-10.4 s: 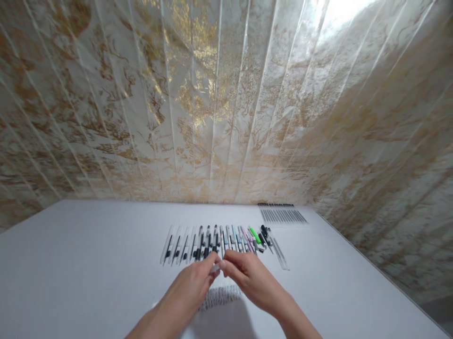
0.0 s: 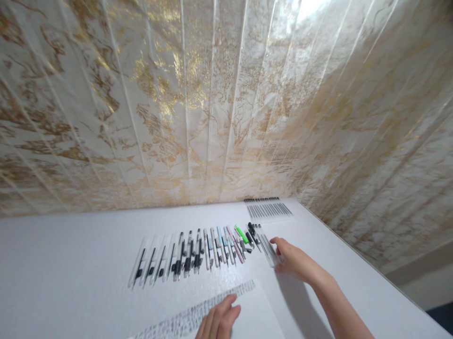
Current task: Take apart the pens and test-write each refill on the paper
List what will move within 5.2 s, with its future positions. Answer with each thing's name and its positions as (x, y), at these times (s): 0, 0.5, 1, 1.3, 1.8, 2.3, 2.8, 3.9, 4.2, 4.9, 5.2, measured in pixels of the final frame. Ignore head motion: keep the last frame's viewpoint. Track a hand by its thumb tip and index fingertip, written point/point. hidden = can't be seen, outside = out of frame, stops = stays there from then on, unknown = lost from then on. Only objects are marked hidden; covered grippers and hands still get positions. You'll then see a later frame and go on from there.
clear pen barrel: (136, 262) (136, 262) (136, 262) hidden hidden hidden (129, 267) (217, 293) (217, 292) (213, 303) (211, 303)
black ink refill: (139, 265) (139, 265) (139, 265) hidden hidden hidden hidden (234, 264) (239, 261) (226, 274) (224, 272)
black pen end plug: (139, 273) (139, 273) (139, 273) (139, 273) (139, 273) (139, 273) (132, 271) (224, 306) (223, 305) (225, 312) (223, 309)
right hand: (280, 269)/(270, 246) (278, 271)/(270, 245) (277, 261)/(272, 242) (273, 253)/(268, 240) (274, 250)/(269, 240) (275, 249)/(270, 237) (272, 251)/(265, 242) (245, 228)/(253, 240) (254, 225)/(260, 237) (233, 242)/(242, 252) (234, 239)/(242, 250)

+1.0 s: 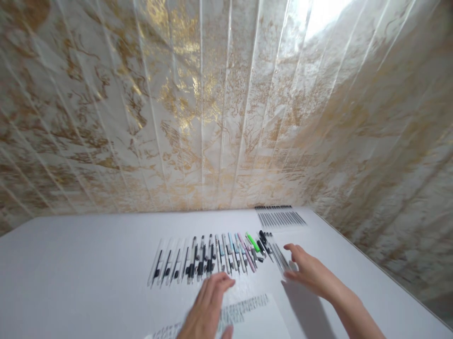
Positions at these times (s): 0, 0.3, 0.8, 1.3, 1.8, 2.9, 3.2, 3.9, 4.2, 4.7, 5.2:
clear pen barrel: (154, 262) hidden hidden hidden (149, 266) (229, 296) (230, 296) (226, 306) (224, 305) (225, 306) (221, 302)
black ink refill: (157, 265) hidden hidden hidden hidden (246, 269) (250, 266) (237, 278) (235, 276) (236, 278) (227, 287)
black pen end plug: (156, 273) (156, 273) (156, 273) (156, 273) (150, 269) (236, 312) (235, 310) (236, 318) (234, 315) (236, 318) (235, 311)
left hand: (228, 315)/(234, 285) (164, 245)/(168, 237) (152, 255)/(153, 254) unknown
right hand: (290, 272)/(284, 251) (286, 262)/(280, 248) (286, 260)/(281, 248) (287, 258)/(282, 246) (284, 260)/(277, 251) (256, 234)/(264, 246) (265, 231)/(272, 244) (245, 247)/(253, 258) (246, 245)/(254, 256) (247, 244)/(254, 257) (236, 260)/(238, 267)

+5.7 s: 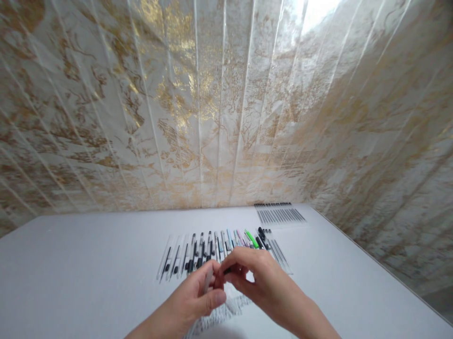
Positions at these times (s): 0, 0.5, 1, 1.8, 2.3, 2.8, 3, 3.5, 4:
clear pen barrel: (208, 281) (211, 290) (210, 289) (206, 282) (206, 282) (208, 279) (207, 283) (207, 285) (212, 275)
black pen end plug: (227, 271) (222, 277) (218, 284) (213, 281) (210, 279) hidden hidden hidden hidden
right hand: (230, 280)/(220, 281) (228, 284)/(214, 286) (224, 285)/(210, 292) (210, 279)/(212, 286) (208, 283)/(212, 290) (211, 274)/(219, 292) (211, 281)/(217, 292) (210, 281)/(218, 294) (215, 272)/(221, 284)

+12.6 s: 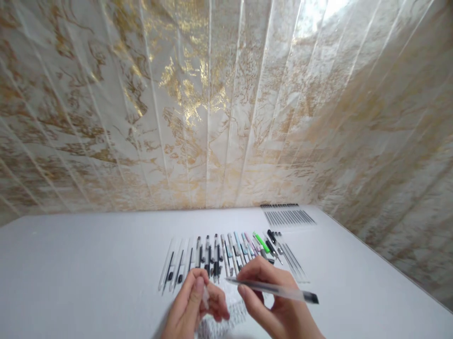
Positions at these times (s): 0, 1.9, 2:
clear pen barrel: (273, 289) (300, 254) (299, 255)
black ink refill: (266, 287) (300, 254) (299, 255)
right hand: (241, 291)/(239, 295) (313, 261)/(300, 253) (319, 274)/(301, 255)

